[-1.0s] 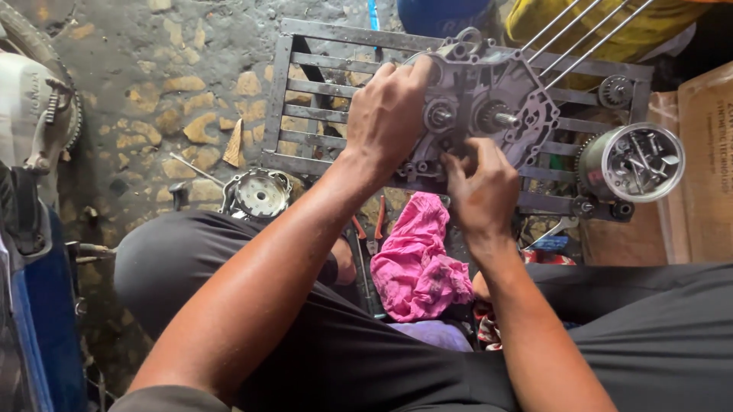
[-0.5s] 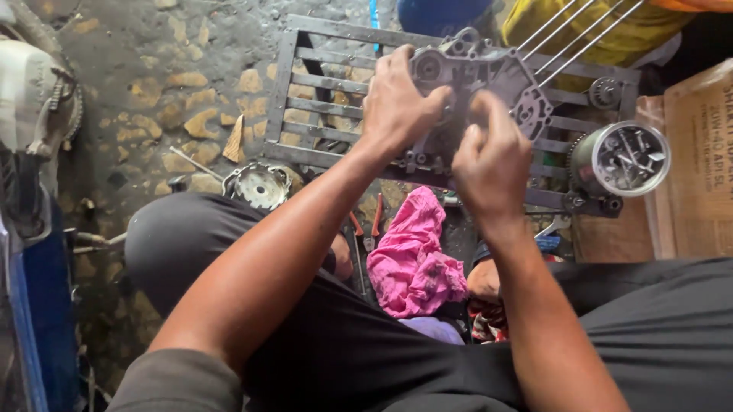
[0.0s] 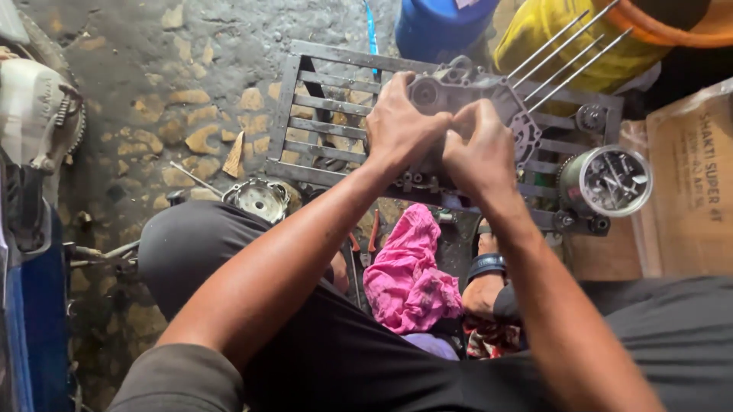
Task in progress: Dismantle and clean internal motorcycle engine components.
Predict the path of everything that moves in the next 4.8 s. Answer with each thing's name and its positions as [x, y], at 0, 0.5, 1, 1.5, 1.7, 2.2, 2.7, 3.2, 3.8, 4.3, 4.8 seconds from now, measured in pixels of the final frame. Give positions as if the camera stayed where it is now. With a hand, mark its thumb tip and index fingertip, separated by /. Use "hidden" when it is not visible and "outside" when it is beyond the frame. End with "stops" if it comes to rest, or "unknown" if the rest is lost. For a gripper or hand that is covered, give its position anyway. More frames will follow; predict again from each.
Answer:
grey engine crankcase with long studs: [458, 132] [464, 128] [462, 126] [461, 126] [462, 126] [463, 126] [462, 126] [460, 126] [461, 127] [459, 126] [478, 133]
left hand: [446, 113]/[409, 73] [434, 109]/[409, 68] [432, 106]/[405, 64] [432, 106]/[408, 65] [431, 107]/[407, 65] [432, 106]/[408, 64] [433, 106]/[407, 65] [430, 107]/[405, 64] [432, 103]/[408, 62] [443, 79]/[421, 53] [550, 212]/[554, 206]
right hand: [454, 129]/[463, 119] [464, 118]/[518, 64] [458, 105]/[521, 59] [458, 110]/[523, 57] [456, 113]/[513, 59] [458, 115]/[520, 54] [459, 113]/[515, 65] [457, 114]/[512, 60] [462, 110]/[515, 68] [565, 230]/[577, 215] [573, 209]/[581, 216]

